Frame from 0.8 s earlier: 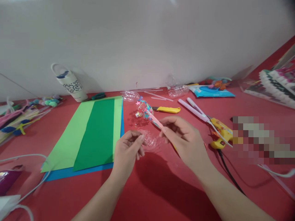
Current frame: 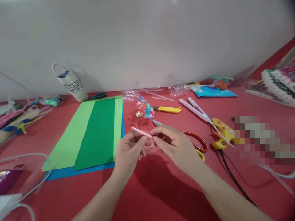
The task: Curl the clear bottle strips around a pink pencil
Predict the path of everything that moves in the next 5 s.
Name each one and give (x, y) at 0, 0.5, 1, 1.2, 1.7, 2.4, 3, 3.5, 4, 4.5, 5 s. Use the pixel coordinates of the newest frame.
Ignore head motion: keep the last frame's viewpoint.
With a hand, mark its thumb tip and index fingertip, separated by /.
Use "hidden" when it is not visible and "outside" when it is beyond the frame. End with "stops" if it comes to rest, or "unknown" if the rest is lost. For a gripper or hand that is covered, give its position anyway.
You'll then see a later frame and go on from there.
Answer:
clear plastic bottle piece cut into strips: (150, 146) (149, 146) (148, 144) (146, 140) (146, 137) (145, 138) (144, 138) (144, 140) (148, 144) (152, 148) (152, 149)

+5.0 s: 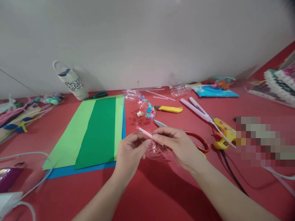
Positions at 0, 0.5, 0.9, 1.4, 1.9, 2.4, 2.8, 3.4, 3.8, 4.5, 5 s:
right hand: (152, 135)/(153, 140) (152, 136)/(152, 141) (151, 136)/(150, 143) (153, 137)/(149, 141) (153, 137)/(150, 141) (154, 136)/(152, 143) (154, 136)/(152, 144) (154, 137)/(152, 142) (153, 137)/(151, 145) (154, 138)/(154, 146) (153, 137)/(157, 147)

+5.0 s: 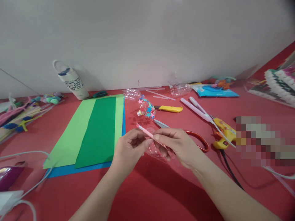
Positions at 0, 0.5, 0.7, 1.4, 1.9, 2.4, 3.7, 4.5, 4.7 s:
pink pencil: (151, 136) (149, 136) (149, 136) (149, 135) (150, 135) (151, 132) (154, 130) stops
clear plastic bottle piece cut into strips: (154, 149) (150, 144) (150, 142) (148, 137) (149, 137) (147, 133) stops
right hand: (153, 136)/(157, 146) (153, 137)/(157, 149) (153, 137)/(155, 144) (153, 137)/(153, 140) (152, 137)/(154, 141) (156, 133)/(155, 139) (157, 132)/(161, 143) stops

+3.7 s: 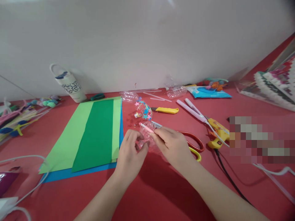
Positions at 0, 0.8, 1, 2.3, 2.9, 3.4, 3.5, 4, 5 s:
pink pencil: (151, 131) (150, 131) (150, 132) (168, 122) (177, 122) (169, 123) (169, 123) (178, 121) (160, 130)
clear plastic bottle piece cut into strips: (147, 136) (146, 134) (146, 134) (145, 128) (146, 127) (146, 127) (146, 127) (145, 126) (145, 142)
left hand: (144, 142)/(143, 143) (144, 141)/(142, 144) (144, 141)/(143, 144) (140, 138)/(140, 139) (140, 138)/(140, 139) (140, 138)/(140, 139) (140, 138)/(140, 139) (139, 138)/(140, 139) (149, 141)/(148, 142)
right hand: (154, 133)/(157, 144) (153, 133)/(158, 144) (153, 133)/(158, 145) (158, 128)/(160, 129) (167, 126)/(164, 124) (161, 131)/(158, 127) (161, 131)/(158, 127) (167, 125)/(166, 127) (152, 135)/(151, 139)

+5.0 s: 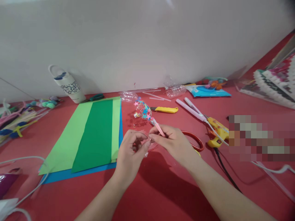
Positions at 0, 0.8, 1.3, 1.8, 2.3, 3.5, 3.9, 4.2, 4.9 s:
pink pencil: (159, 130) (146, 136) (143, 136) (142, 135) (144, 136) (142, 135) stops
left hand: (148, 141)/(147, 142) (145, 138)/(144, 142) (145, 136)/(144, 142) stops
right hand: (151, 135)/(151, 139) (151, 137)/(148, 137) (151, 138)/(150, 139) (151, 138)/(145, 139) (148, 138)/(147, 141) (150, 137)/(146, 139) (151, 138)/(146, 140) (150, 138)/(147, 140) (151, 138)/(145, 138)

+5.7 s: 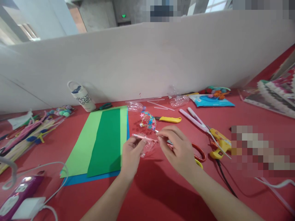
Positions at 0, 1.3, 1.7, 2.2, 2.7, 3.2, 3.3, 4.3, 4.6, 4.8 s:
pink pencil: (145, 138) (148, 144) stops
clear plastic bottle piece cut into strips: (147, 145) (147, 146) (148, 146) (149, 147) (152, 151) (153, 153) (153, 153) (150, 148) stops
left hand: (146, 138)/(145, 143) (149, 145)/(150, 148) (149, 145)/(149, 149) stops
right hand: (160, 138)/(154, 138) (155, 146)/(149, 146) (155, 147)/(151, 147) (153, 147)/(152, 148) (152, 146)/(154, 148) (151, 144)/(152, 148) (151, 144)/(153, 148) (153, 145)/(151, 150) stops

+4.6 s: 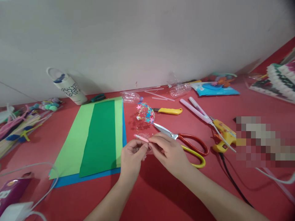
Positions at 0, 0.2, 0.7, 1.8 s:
pink pencil: (146, 140) (146, 140) (148, 140) (153, 144)

